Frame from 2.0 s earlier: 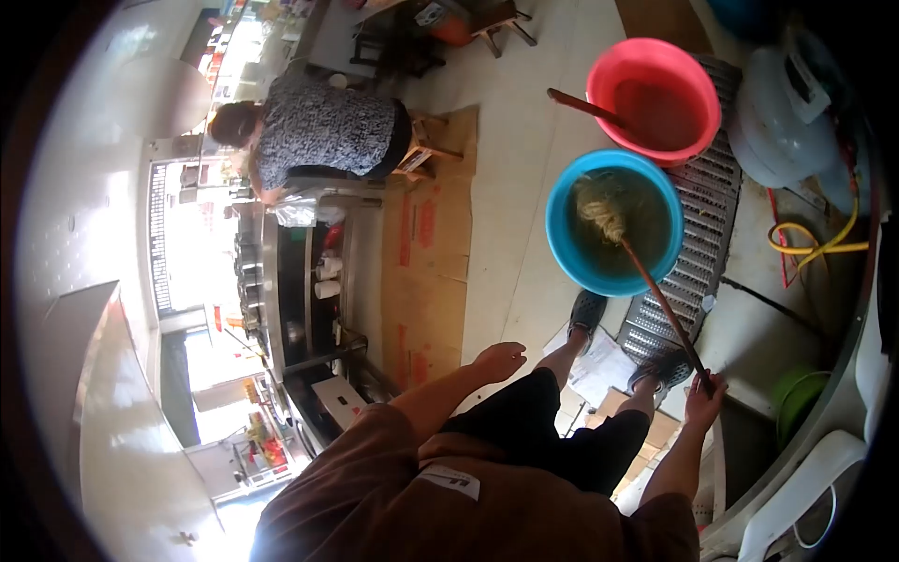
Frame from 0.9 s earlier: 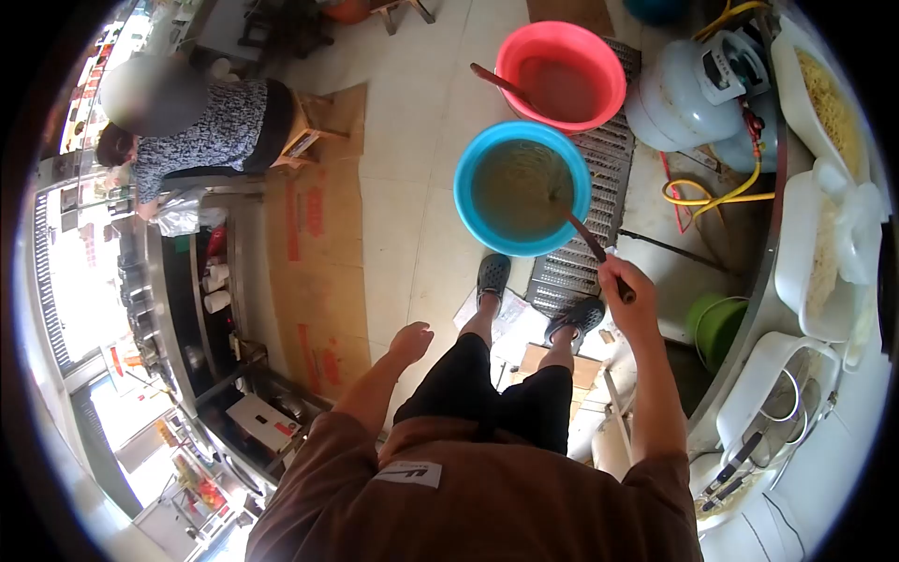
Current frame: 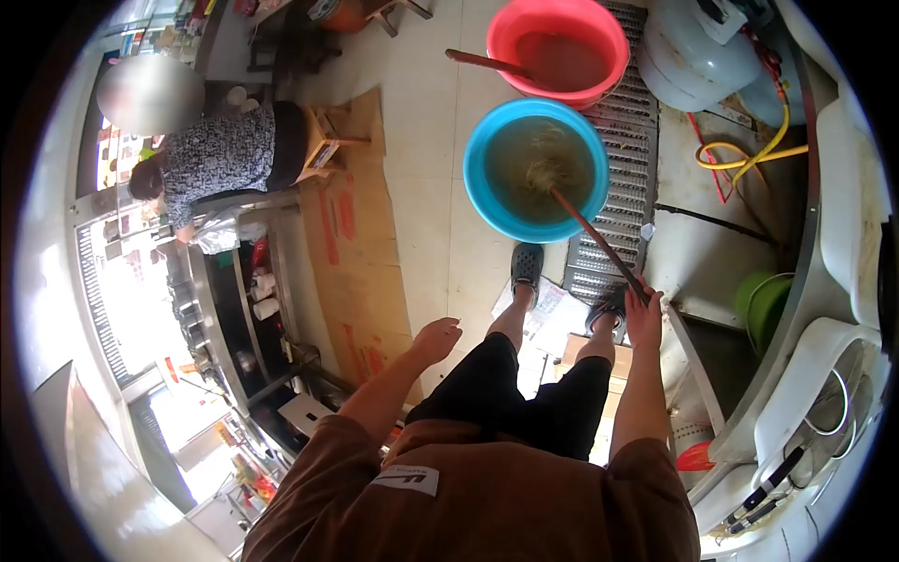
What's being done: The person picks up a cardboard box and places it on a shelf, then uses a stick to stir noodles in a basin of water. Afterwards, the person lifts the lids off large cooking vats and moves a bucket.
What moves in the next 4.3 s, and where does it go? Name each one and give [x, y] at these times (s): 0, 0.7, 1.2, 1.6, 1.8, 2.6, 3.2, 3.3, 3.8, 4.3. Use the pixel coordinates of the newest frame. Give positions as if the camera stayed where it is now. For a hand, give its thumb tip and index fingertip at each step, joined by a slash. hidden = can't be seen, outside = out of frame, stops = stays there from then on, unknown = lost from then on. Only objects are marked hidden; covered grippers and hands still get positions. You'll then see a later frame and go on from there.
long wooden stirring stick: [601, 244] [605, 266] [639, 233] [616, 188] [624, 193] [601, 246] [630, 208] [617, 205] [605, 228] [626, 233]
bunch of wet noodles: [541, 171] [536, 158] [553, 119] [532, 136] [537, 146] [536, 148] [532, 165] [531, 164] [531, 151] [527, 179]
left hand: [458, 329]/[455, 321] [504, 295]/[499, 288] [527, 250]/[524, 245] [482, 235]/[477, 230] [493, 225]/[489, 220] [530, 171]/[519, 165] [501, 196]/[494, 190] [500, 197]/[493, 190] [536, 171]/[527, 161] [610, 198]/[608, 187]
right hand: [662, 294]/[648, 291] [670, 337]/[661, 335] [667, 346]/[676, 348] [641, 209]/[639, 209] [666, 205]/[659, 209] [690, 312]/[682, 318] [661, 273]/[660, 279] [645, 258]/[644, 261] [682, 298]/[673, 299] [656, 293]/[656, 298]

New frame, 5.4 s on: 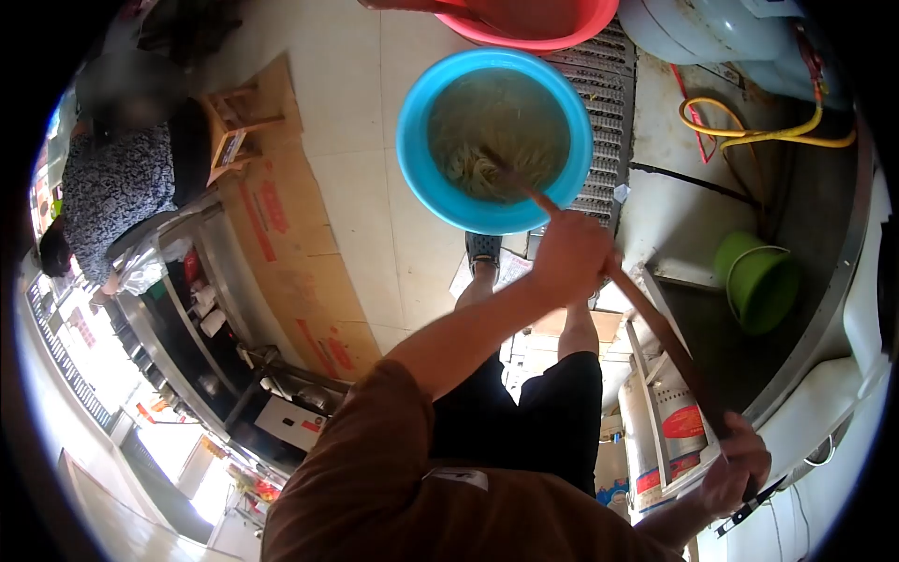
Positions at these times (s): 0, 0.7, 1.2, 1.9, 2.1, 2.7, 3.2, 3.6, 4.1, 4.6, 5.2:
long wooden stirring stick: [632, 295] [610, 314] [568, 278] [581, 274] [614, 293] [604, 287] [626, 254] [572, 255] [609, 293] [615, 265] [618, 283]
left hand: [611, 255]/[592, 253] [588, 288]/[578, 287] [541, 230]/[526, 232] [550, 231]/[536, 232] [571, 257]/[556, 263] [572, 253]/[556, 258] [584, 179]/[572, 178] [527, 207]/[515, 208] [571, 270]/[564, 268] [601, 202]/[588, 198] [567, 238]/[559, 229]
right hand: [737, 462]/[728, 452] [730, 447]/[721, 443] [633, 378]/[638, 376] [614, 363]/[623, 359] [711, 427]/[707, 412] [731, 433]/[721, 427] [659, 394]/[664, 387] [629, 340]/[629, 340] [734, 401]/[724, 402] [620, 416]/[640, 415] [708, 385]/[700, 384]

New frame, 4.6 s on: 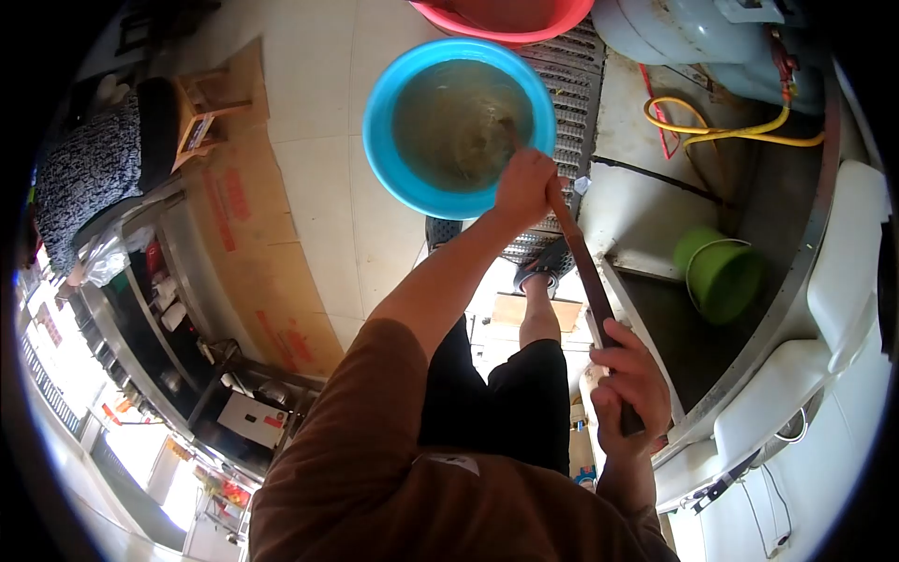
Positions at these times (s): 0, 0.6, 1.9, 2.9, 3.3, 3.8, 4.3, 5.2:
long wooden stirring stick: [576, 246] [578, 265] [414, 111] [514, 35] stops
left hand: [562, 184]/[549, 180] [529, 220]/[521, 211] [426, 82]/[407, 85] [495, 352]/[488, 354] [520, 368]/[516, 361] [462, 456]/[450, 456] [484, 503]/[480, 500] [757, 520]/[760, 513]
right hand: [589, 380]/[609, 378] [674, 355]/[665, 356] [578, 413]/[592, 398] [691, 553]/[693, 552] [623, 543]/[622, 538] [661, 552]/[650, 560] [660, 554]/[655, 554] [657, 516]/[658, 520]

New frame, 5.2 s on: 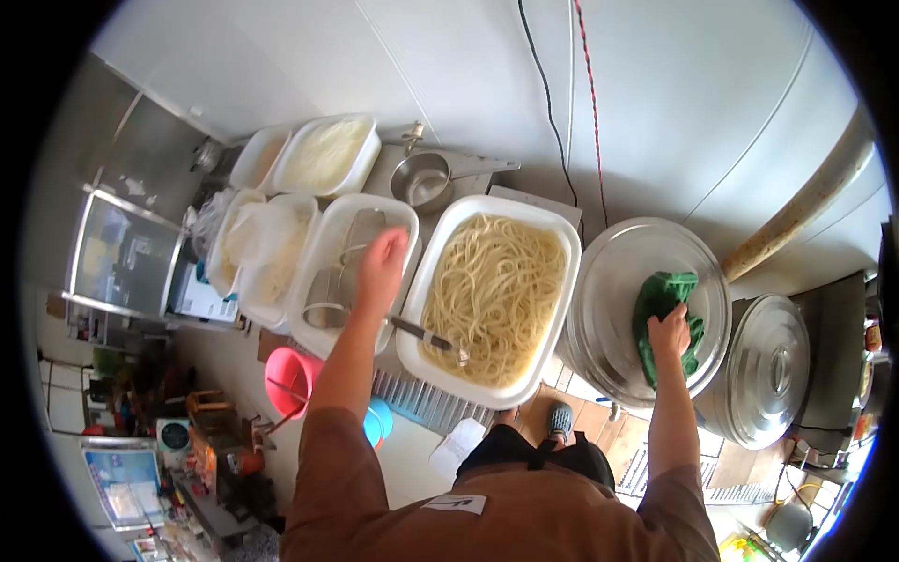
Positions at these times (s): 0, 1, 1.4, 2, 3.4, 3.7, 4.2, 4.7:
round steel vat lid: [652, 312] [652, 308] [652, 311] [706, 372] [746, 374] stops
green cloth: [666, 320] [669, 323] [670, 319] [728, 376] [757, 380] stops
green plastic bucket: [374, 319] [374, 319] [374, 319] [374, 319] [374, 319] [374, 319] [452, 265] [440, 278]
left hand: [402, 242]/[405, 238] [413, 142]/[404, 149] [395, 150]/[389, 147] [274, 304]/[264, 290] [345, 476]/[345, 473] [367, 461]/[368, 459] [373, 441]/[370, 438] [371, 435]/[369, 431]
right hand: [659, 318]/[683, 306] [658, 316]/[681, 307] [665, 316]/[674, 314] [727, 378]/[733, 375] [492, 452]/[502, 454] [385, 388]/[390, 386] [454, 280]/[457, 267] [441, 293]/[442, 283]

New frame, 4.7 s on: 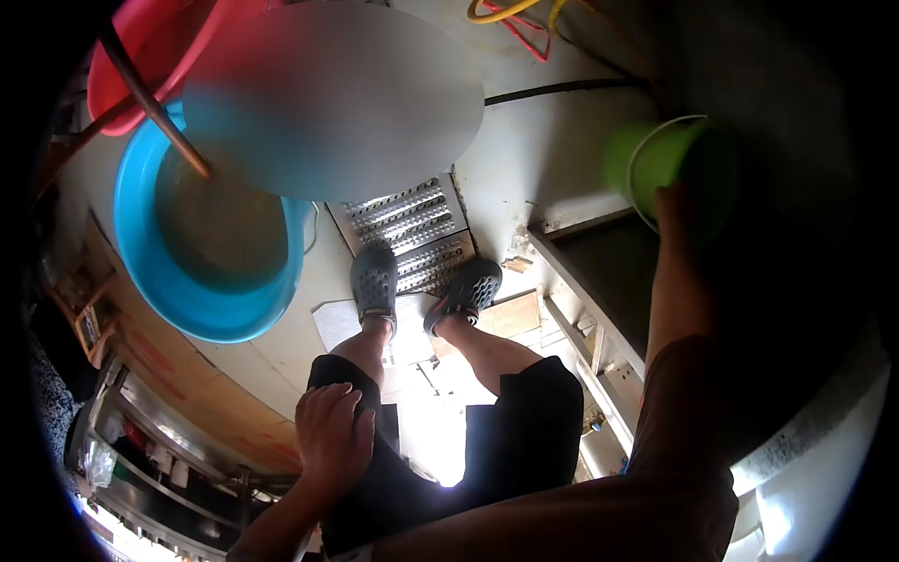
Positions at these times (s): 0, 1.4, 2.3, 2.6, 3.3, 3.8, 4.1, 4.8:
green plastic bucket: [673, 171] [559, 176] [477, 172] [482, 222] [491, 387] [549, 555] [592, 546] [660, 529]
left hand: [365, 415]/[355, 396] [396, 432]/[386, 420] [597, 212]/[596, 214] [629, 222]/[631, 239] [608, 503]/[598, 526] outside outside outside
right hand: [661, 191]/[672, 184] [541, 284]/[547, 265] [543, 498]/[546, 488] [511, 524]/[509, 514] outside/[426, 557] [495, 524]/[491, 516] [548, 546]/[551, 539] outside

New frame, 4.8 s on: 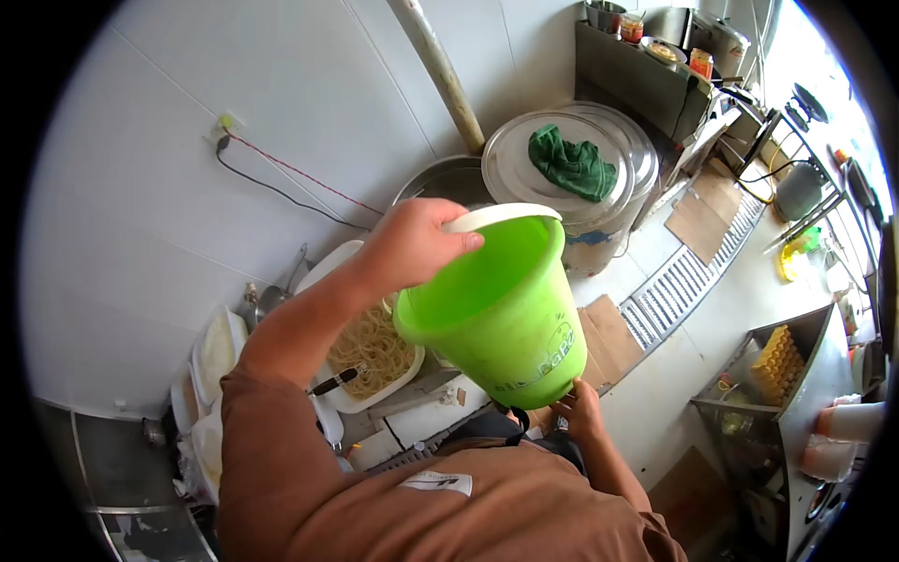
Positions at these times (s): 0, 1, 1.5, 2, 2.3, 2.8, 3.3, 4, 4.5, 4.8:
green plastic bucket: [494, 306] [504, 315] [474, 272] [498, 281] [535, 327] [470, 463] [404, 474] [395, 434] stops
left hand: [475, 239]/[474, 231] [446, 234]/[437, 229] [419, 223]/[414, 220] [469, 265]/[456, 247] [549, 388]/[543, 358] [457, 515]/[446, 499] [387, 481]/[385, 479] [409, 472]/[406, 469] [478, 496]/[476, 496] [493, 495]/[493, 498]
right hand: [577, 379]/[563, 380] [562, 383]/[558, 372] [526, 337]/[516, 315] [590, 365]/[578, 340] [610, 400]/[599, 389] [551, 447]/[547, 446] [621, 420]/[618, 416] [562, 441]/[564, 435] [632, 367]/[632, 367] [636, 339]/[634, 341]

